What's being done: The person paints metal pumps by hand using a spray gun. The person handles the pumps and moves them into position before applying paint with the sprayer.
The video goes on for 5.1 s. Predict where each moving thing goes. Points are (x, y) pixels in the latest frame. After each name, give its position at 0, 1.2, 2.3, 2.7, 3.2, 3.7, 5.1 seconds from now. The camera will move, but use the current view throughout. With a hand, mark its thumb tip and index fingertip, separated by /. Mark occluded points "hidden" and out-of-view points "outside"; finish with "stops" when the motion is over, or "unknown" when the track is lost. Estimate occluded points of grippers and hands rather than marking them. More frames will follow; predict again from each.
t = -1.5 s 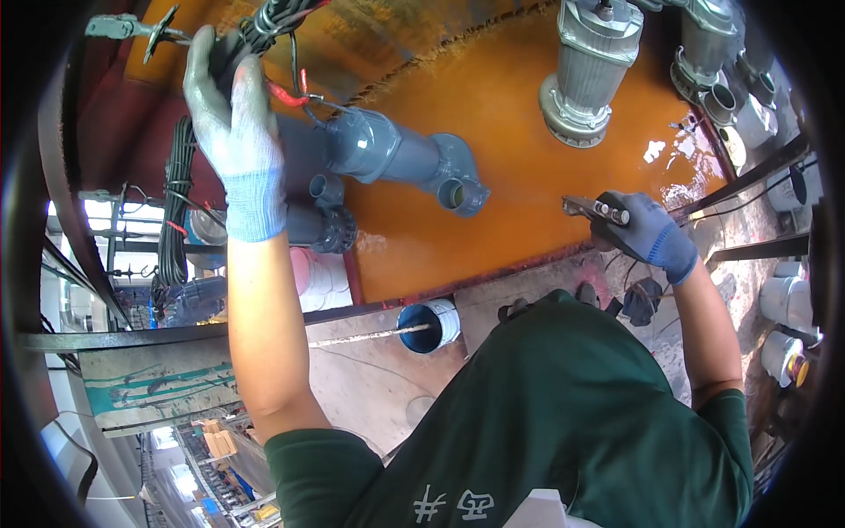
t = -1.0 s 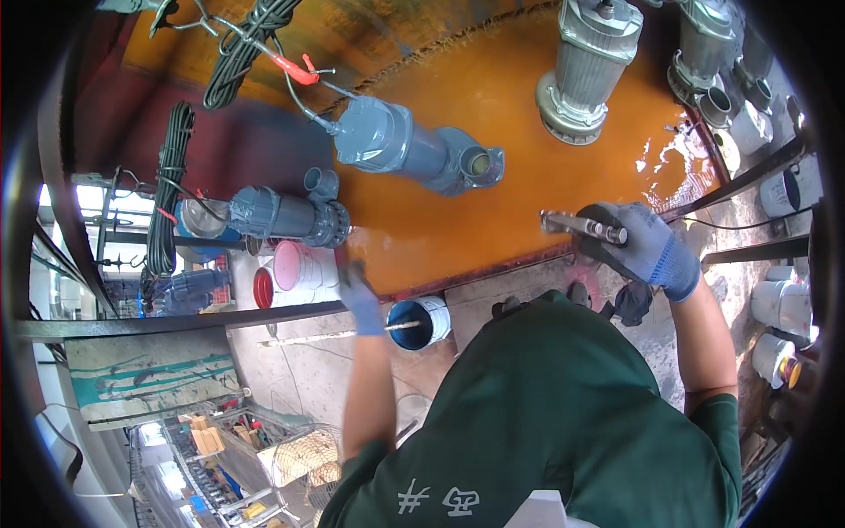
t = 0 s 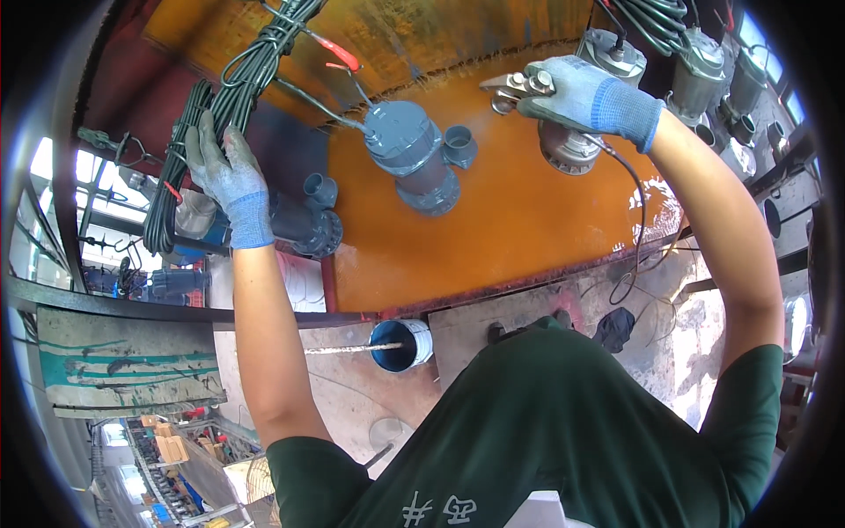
metal paint spray gun: (518, 87) (595, 263) (547, 247) (539, 264) (521, 230) (609, 306) hidden
left hand: (231, 127)/(206, 113) (300, 221)/(241, 190) (414, 398)/(416, 400) (416, 391)/(416, 392) (418, 401)/(421, 402) (342, 400)/(331, 399) (175, 395)/(164, 405)
right hand: (527, 111)/(541, 100) (593, 277)/(595, 267) (550, 277)/(553, 265) (539, 283)/(545, 270) (522, 247)/(528, 242) (601, 316)/(602, 304) (594, 304)/(592, 314)

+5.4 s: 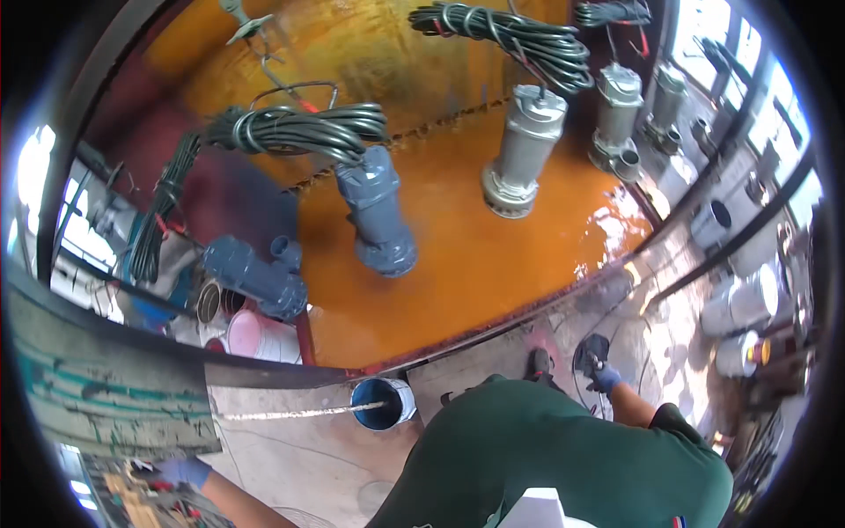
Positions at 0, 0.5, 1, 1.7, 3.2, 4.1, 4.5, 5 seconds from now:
metal paint spray gun: (593, 363) (596, 369) (597, 345) (606, 260) (584, 263) (603, 258) stops
silver pump with coiled cable: (523, 150) (523, 150) (523, 150) (552, 157) (491, 155) (459, 154) (472, 152) (478, 152)
left hand: (141, 456)/(130, 460) (138, 462)/(128, 473) (301, 422)/(304, 415) (558, 134)/(561, 112) (451, 141)/(443, 115) (437, 84)/(421, 90) (465, 78)/(448, 87) (459, 79)/(462, 81)
right hand: (586, 386)/(592, 372) (592, 384)/(597, 375) (595, 353)/(597, 348) (606, 272)/(607, 269) (587, 274)/(587, 273) (602, 268)/(602, 269) (607, 264)/(608, 265) (604, 265)/(601, 267)

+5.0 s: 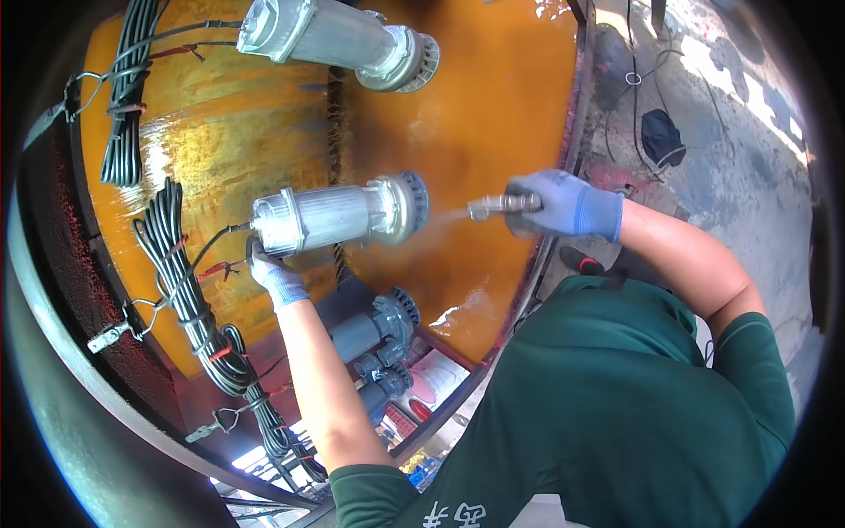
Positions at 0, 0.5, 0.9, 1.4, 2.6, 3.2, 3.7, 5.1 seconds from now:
metal paint spray gun: (503, 206) (512, 193) (529, 196) (520, 194) (517, 187) (522, 177) (523, 186) (482, 237)
silver pump with coiled cable: (338, 215) (335, 228) (323, 249) (297, 265) (279, 266) (280, 268) (289, 268) (336, 229)
left hand: (254, 237)/(258, 225) (244, 275)/(254, 254) (249, 277)/(259, 257) (237, 296)/(249, 288) (264, 261)/(256, 251) (242, 265)/(246, 253) (226, 279)/(236, 262) (254, 258)/(257, 247)
right hand: (514, 219)/(520, 210) (518, 208)/(525, 196) (530, 210)/(532, 210) (519, 197)/(519, 206) (523, 195)/(520, 194) (524, 187)/(526, 196) (528, 196)/(528, 187) (489, 251)/(500, 233)

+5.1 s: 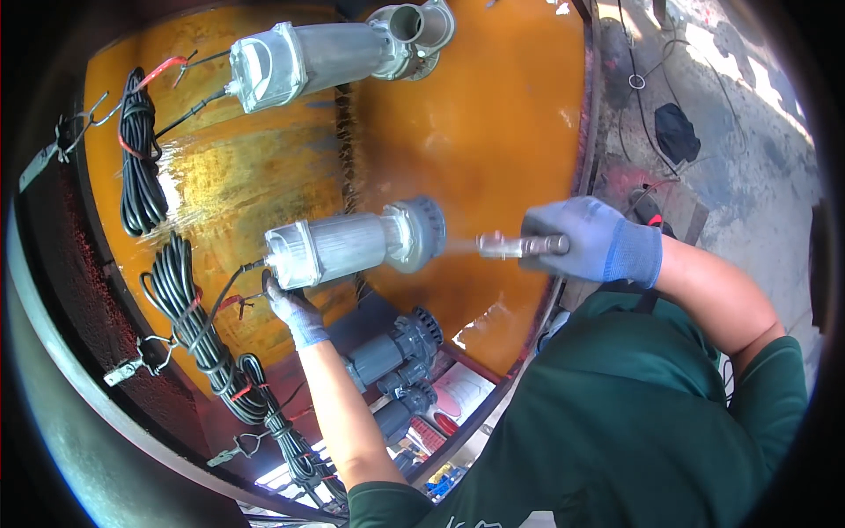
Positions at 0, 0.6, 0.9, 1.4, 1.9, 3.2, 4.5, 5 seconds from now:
metal paint spray gun: (520, 246) (504, 237) (496, 222) (525, 211) (540, 223) (548, 228) (517, 294) (444, 310)
silver pump with coiled cable: (351, 246) (353, 249) (355, 250) (355, 256) (342, 260) (313, 282) (345, 241) (338, 261)
left hand: (264, 279)/(267, 267) (297, 313)/(289, 306) (305, 313)/(286, 304) (308, 308)/(288, 301) (282, 307)/(268, 300) (265, 341)/(249, 325) (301, 265)/(275, 273) (270, 327)/(265, 316)
right hand: (529, 261)/(539, 240) (517, 262)/(528, 237) (506, 240)/(519, 216) (530, 226)/(536, 215) (540, 230)/(540, 235) (556, 240)/(557, 235) (540, 305)/(546, 279) (471, 314)/(452, 288)

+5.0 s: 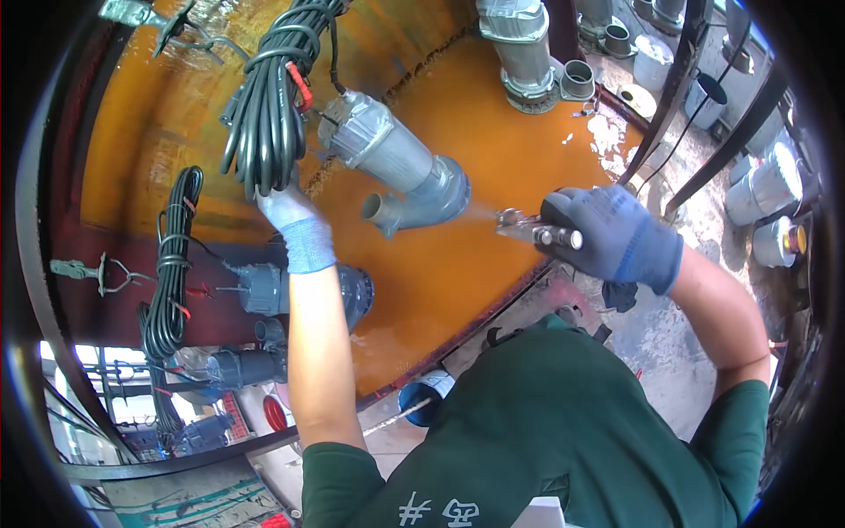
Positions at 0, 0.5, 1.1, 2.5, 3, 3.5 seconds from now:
metal paint spray gun: (536, 231) (548, 204) (544, 215) (531, 190) (576, 161) (603, 176)
silver pump with coiled cable: (393, 161) (387, 170) (393, 145) (416, 160) (410, 152) (398, 167)
left hand: (275, 159)/(271, 150) (186, 171)/(187, 139) (178, 131)/(184, 105) (201, 172)/(188, 155) (217, 163)/(200, 155) (204, 149)/(196, 162)
right hand: (556, 244)/(562, 216) (559, 220)/(565, 200) (556, 228)/(562, 205) (541, 209)/(549, 191) (571, 184)/(576, 178) (604, 197)/(605, 191)

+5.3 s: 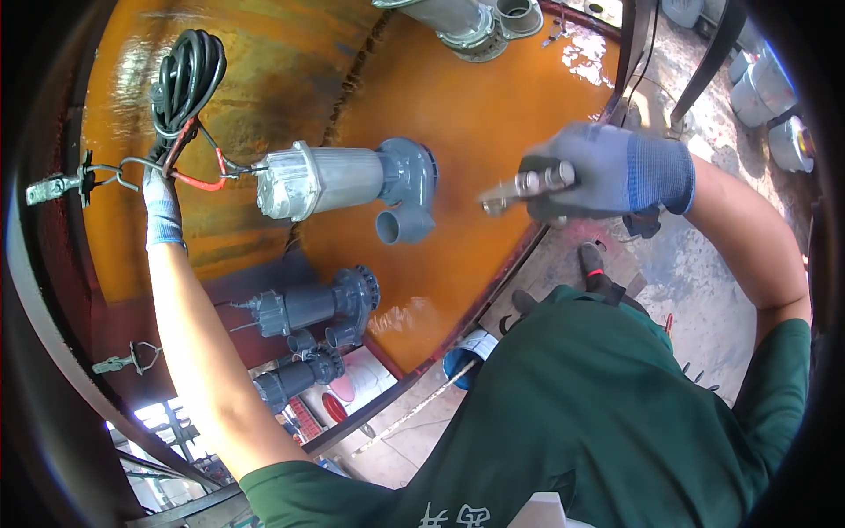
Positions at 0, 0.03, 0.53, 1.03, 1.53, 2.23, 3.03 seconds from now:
metal paint spray gun: (526, 186) (521, 174) (493, 147) (430, 215) (600, 194) (366, 123) (405, 97)
silver pump with coiled cable: (343, 181) (343, 181) (344, 179) (343, 173) (349, 177) (310, 207) (312, 192)
left hand: (159, 160)/(164, 144) (159, 161)/(164, 144) (159, 154)/(166, 139) (164, 152)/(169, 140) (163, 177)/(167, 168) (183, 234)/(167, 218) (183, 231)/(169, 215)
right hand: (533, 208)/(537, 190) (532, 199)/(539, 186) (509, 170)/(518, 160) (457, 233)/(458, 210) (604, 217)/(603, 200) (383, 160)/(410, 109) (428, 116)/(446, 101)

